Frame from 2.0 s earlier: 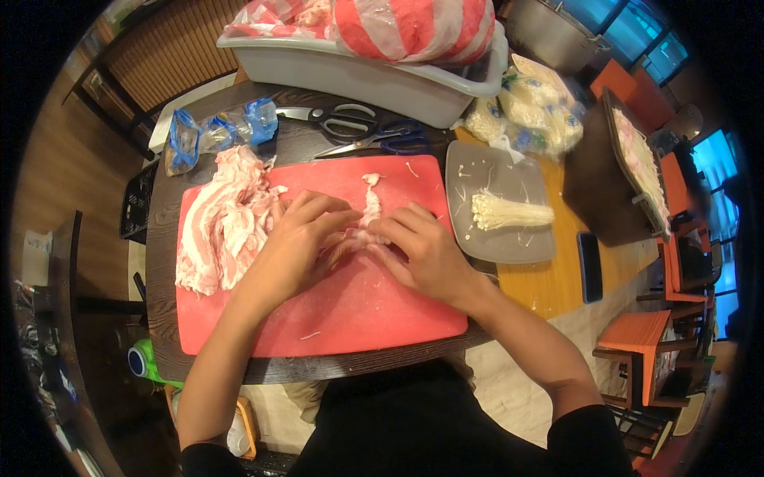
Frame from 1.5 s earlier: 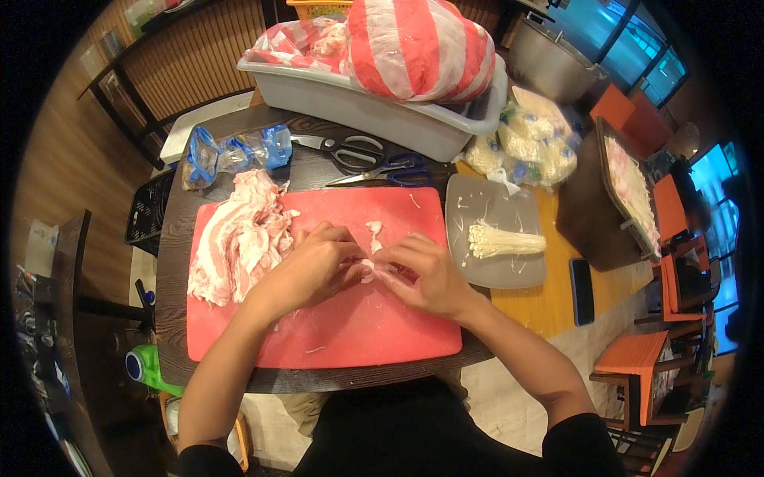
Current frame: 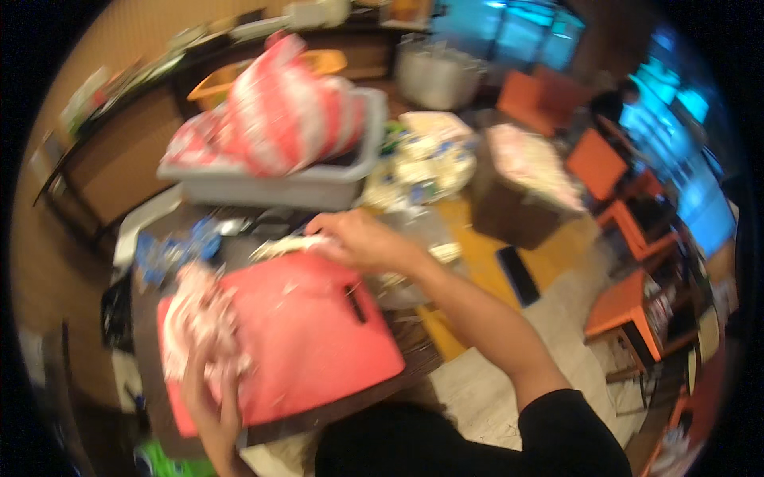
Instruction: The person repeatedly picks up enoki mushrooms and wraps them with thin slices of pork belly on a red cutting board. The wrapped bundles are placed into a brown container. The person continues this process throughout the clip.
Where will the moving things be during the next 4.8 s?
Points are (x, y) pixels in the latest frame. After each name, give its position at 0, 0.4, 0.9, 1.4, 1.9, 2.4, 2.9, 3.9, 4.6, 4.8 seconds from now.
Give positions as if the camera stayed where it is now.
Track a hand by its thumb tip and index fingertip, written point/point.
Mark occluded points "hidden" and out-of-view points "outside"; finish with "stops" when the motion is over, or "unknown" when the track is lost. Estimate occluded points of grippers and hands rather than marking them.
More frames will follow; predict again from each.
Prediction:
pork-wrapped enoki roll: (308, 243) (583, 133) (524, 177) hidden hidden hidden hidden hidden hidden hidden
ragged pork belly slice: hidden hidden hidden (226, 353) (220, 338) (246, 307) (277, 323) (279, 330) stops
small pork scrap: hidden hidden hidden hidden hidden hidden hidden (218, 270) (224, 261) (244, 316)
left hand: (224, 369)/(205, 335) (234, 375)/(220, 348) (225, 369)/(213, 344) (212, 386)/(199, 368) (247, 388)/(233, 367) (201, 394)/(191, 380) (241, 400)/(229, 380) (199, 321)/(184, 299) (199, 333)/(181, 309) (199, 331)/(182, 308)
right hand: (311, 252)/(315, 235) (561, 139)/(572, 132) (530, 185)/(527, 179) (356, 260)/(354, 247) (221, 319)/(213, 303) (253, 275)/(250, 260) (259, 279)/(252, 268) (226, 265)/(216, 265) (241, 272)/(231, 269) (249, 291)/(230, 293)

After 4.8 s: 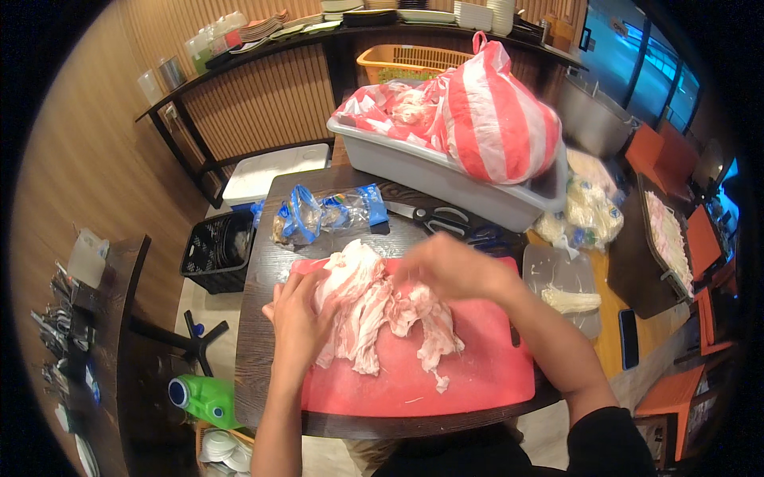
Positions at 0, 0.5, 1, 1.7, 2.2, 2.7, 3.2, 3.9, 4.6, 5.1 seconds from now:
ragged pork belly slice: (438, 334) (438, 334) (438, 334) (438, 334) (438, 334) (438, 334) (438, 334) (438, 334) (437, 335) (421, 299)
long pork belly slice: hidden (345, 281) (345, 281) (318, 319) (340, 324) (311, 336) (431, 304) (518, 224) (527, 211) (474, 333)
left hand: (336, 305)/(325, 276) (340, 304)/(328, 276) (345, 304)/(329, 276) (323, 320)/(308, 303) (333, 371)/(317, 367) (316, 397)/(309, 402) (382, 407)/(376, 406) (472, 292)/(466, 289) (450, 319)/(462, 285) (398, 339)/(410, 322)
right hand: (413, 282)/(393, 279) (377, 265)/(359, 261) (381, 271)/(373, 261) (326, 315)/(322, 302) (357, 325)/(353, 307) (349, 295)/(335, 278) (493, 221)/(487, 212) (614, 196)/(604, 181) (574, 199)/(562, 192) (469, 422)/(466, 411)

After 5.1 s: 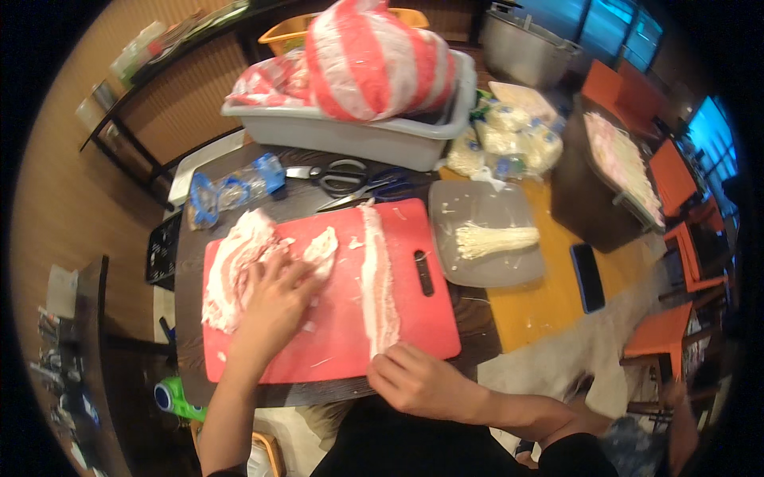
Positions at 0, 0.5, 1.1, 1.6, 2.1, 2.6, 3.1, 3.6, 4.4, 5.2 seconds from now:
small enoki mushroom bundle: hidden hidden (484, 242) (504, 217) (549, 146) (386, 338) (388, 342) (394, 337) hidden hidden
left hand: (307, 302)/(315, 283) (323, 337)/(354, 311) (478, 271)/(475, 228) (479, 258)/(473, 245) (425, 206)/(421, 190) (356, 349)/(362, 331) (360, 361)/(372, 342) (372, 357)/(379, 337) (362, 334)/(367, 307) (372, 338)/(375, 316)
right hand: (390, 385)/(384, 373) (509, 241)/(506, 223) (497, 254)/(497, 246) (510, 231)/(510, 232) (547, 199)/(548, 186) (405, 364)/(396, 350) (401, 373)/(390, 364) (405, 328)/(393, 317) (390, 322)/(385, 308) (396, 329)/(391, 315)

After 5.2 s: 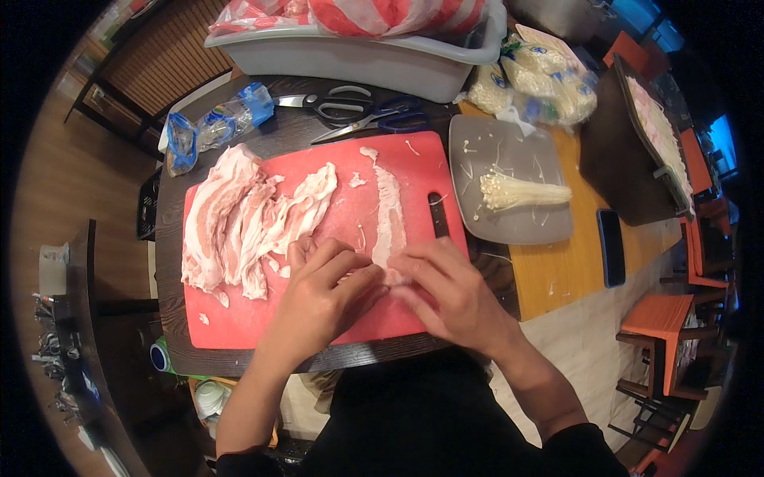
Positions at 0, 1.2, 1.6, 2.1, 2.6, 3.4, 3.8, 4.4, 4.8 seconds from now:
long pork belly slice: (389, 242) (391, 235) (397, 274) (398, 265) (378, 243) hidden hidden (610, 75) (611, 80)
left hand: (374, 295)/(379, 271) (376, 273)/(381, 243) (385, 305)/(387, 273) (388, 285)/(384, 251) (345, 243)/(350, 205) (261, 283)/(245, 254) (278, 306)/(259, 280) (263, 323)/(244, 308) (263, 323)/(249, 307)
right hand: (403, 287)/(398, 271) (407, 273)/(399, 249) (414, 288)/(413, 271) (409, 284)/(402, 262) (396, 258)/(386, 227) unknown

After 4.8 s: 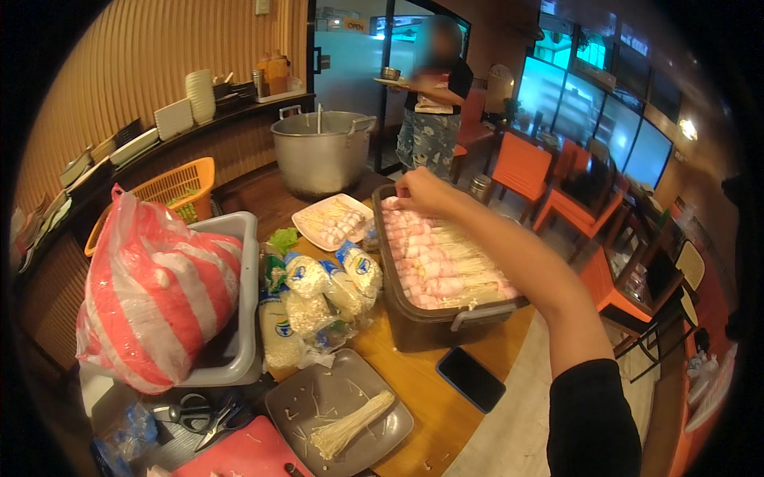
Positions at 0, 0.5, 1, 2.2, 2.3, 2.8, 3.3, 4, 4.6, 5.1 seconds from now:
right hand: (397, 202)/(406, 198) (387, 171)/(398, 170) outside (180, 460)/(167, 457) (179, 461)/(167, 458) (179, 464)/(169, 462) (177, 467)/(165, 464) outside outside outside

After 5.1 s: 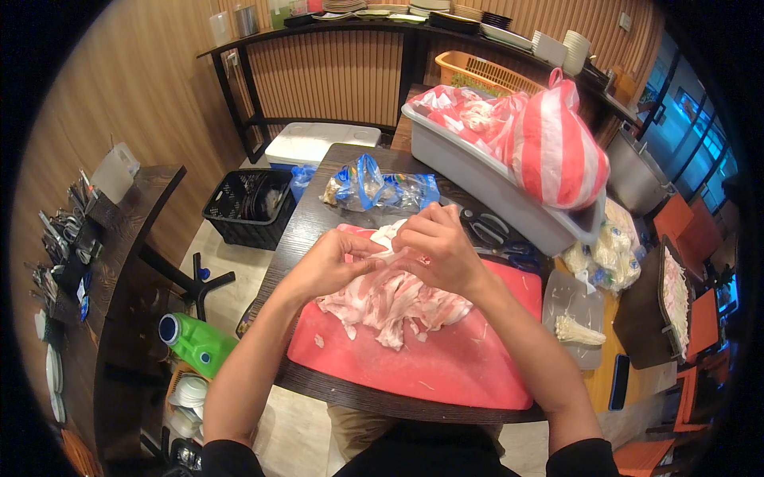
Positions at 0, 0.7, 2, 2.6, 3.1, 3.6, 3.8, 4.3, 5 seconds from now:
long pork belly slice: (384, 253) (381, 266) (476, 365) (552, 286) (541, 320) (531, 347) stops
small enoki mushroom bundle: hidden hidden hidden hidden hidden hidden hidden (565, 318) (522, 323)
large enoki mushroom bunch: (579, 332) (579, 332) (579, 332) (579, 332) (579, 332) (579, 332) (576, 332) (586, 333) (612, 340)
left hand: (378, 268)/(384, 253) (378, 262)/(373, 257) (365, 358)/(362, 301) (489, 329)/(494, 323) (464, 270)/(466, 245) (497, 345)/(507, 329) (533, 324)/(540, 307) (557, 334)/(553, 318) (495, 266)/(497, 250)
right hand: (400, 266)/(402, 251) (394, 276)/(396, 270) (490, 341)/(492, 319) (577, 256)/(577, 243) (572, 282)/(578, 272) (575, 336)/(577, 321) (568, 339)/(568, 328) (574, 331)/(575, 327) (551, 347)/(557, 332)

